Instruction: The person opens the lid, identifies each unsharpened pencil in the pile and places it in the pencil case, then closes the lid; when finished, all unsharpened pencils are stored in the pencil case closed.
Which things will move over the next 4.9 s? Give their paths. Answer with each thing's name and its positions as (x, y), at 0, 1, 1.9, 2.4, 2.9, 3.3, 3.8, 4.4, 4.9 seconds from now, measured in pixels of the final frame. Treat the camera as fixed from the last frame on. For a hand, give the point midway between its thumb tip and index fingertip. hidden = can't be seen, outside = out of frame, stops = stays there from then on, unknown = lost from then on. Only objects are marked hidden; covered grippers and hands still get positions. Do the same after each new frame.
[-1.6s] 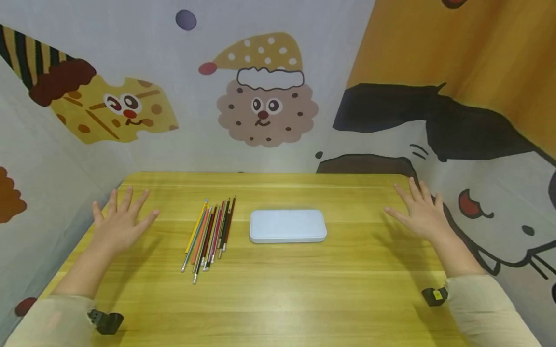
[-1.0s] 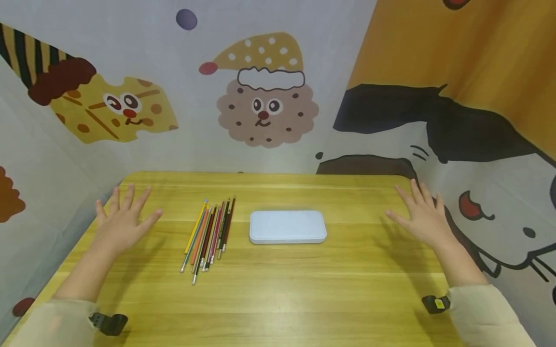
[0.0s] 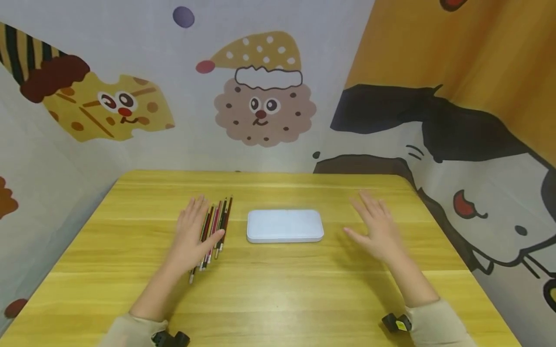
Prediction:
left hand: (217, 215) (275, 229) (288, 234) (291, 231) (292, 229) (296, 231) (299, 232) stops
right hand: (350, 215) (322, 226) (315, 226) stops

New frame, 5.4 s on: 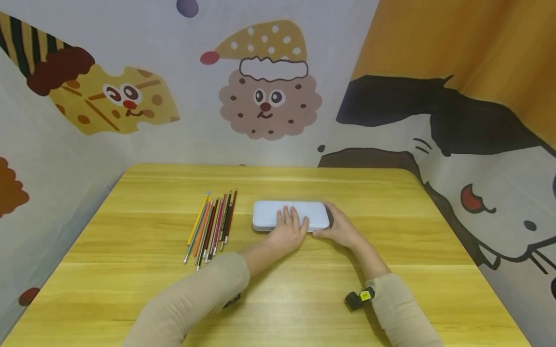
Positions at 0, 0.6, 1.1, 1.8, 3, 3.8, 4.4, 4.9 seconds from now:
left hand: (306, 224) (306, 224) (305, 224) (308, 224) (294, 224) (287, 221) (284, 211) (281, 198)

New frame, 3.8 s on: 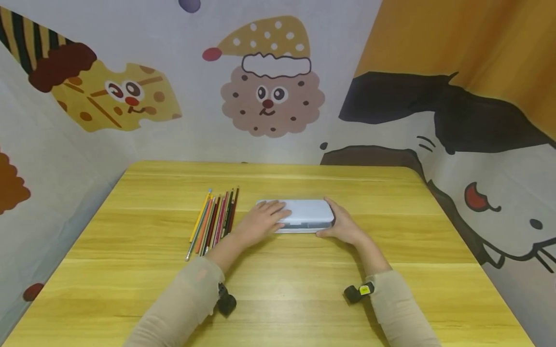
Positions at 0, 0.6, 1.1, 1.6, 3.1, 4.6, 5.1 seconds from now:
left hand: (289, 219) (286, 209) (283, 196) (279, 183) (276, 172) (207, 195) (197, 209)

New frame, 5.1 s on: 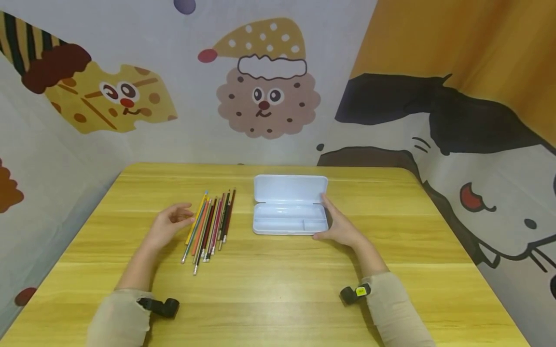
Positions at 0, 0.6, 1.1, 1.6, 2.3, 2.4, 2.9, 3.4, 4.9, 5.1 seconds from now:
yellow pencil: (196, 218) (196, 218) (196, 217) (194, 216) (193, 212) (193, 210) (211, 202) (243, 200) (285, 209) (285, 210)
left hand: (193, 211) (197, 214) (199, 214) (199, 214) (197, 210) (197, 208) (213, 203) (246, 203) (288, 212) (288, 213)

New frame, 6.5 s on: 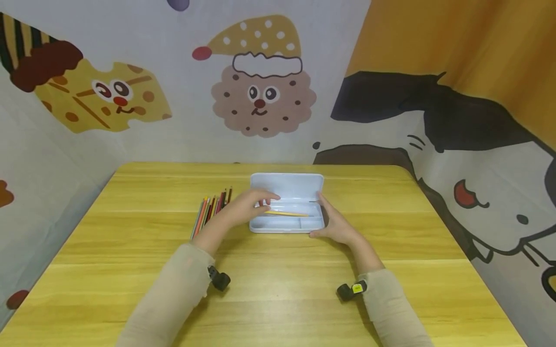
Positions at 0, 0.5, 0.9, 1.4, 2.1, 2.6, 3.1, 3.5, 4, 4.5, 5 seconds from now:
orange pencil with yellow eraser: (199, 223) (199, 223) (199, 223) (199, 223) (199, 223) (200, 225) (200, 225) (195, 225) (196, 220) (218, 213) (244, 201)
left hand: (276, 204) (249, 207) (221, 212) (200, 221) (200, 224) (205, 223) (203, 223) (200, 223) (199, 219) (218, 216) (241, 206)

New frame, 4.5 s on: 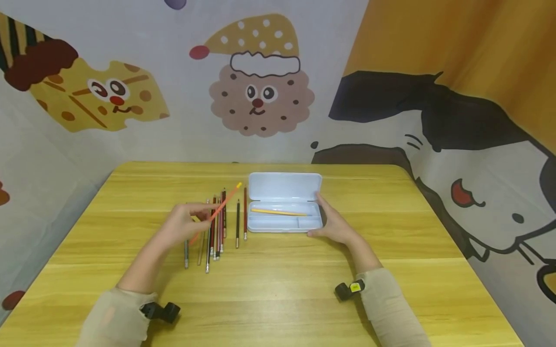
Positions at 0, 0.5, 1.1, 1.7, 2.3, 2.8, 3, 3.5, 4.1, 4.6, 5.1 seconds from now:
orange pencil with yellow eraser: (215, 213) (242, 201) (265, 197) (280, 203) (278, 207) (278, 210) (279, 211) (281, 212) (283, 211) (283, 207) (283, 207)
left hand: (216, 215) (239, 206) (262, 200) (276, 205) (276, 209) (277, 211) (278, 211) (279, 210) (279, 210) (279, 208) (264, 210)

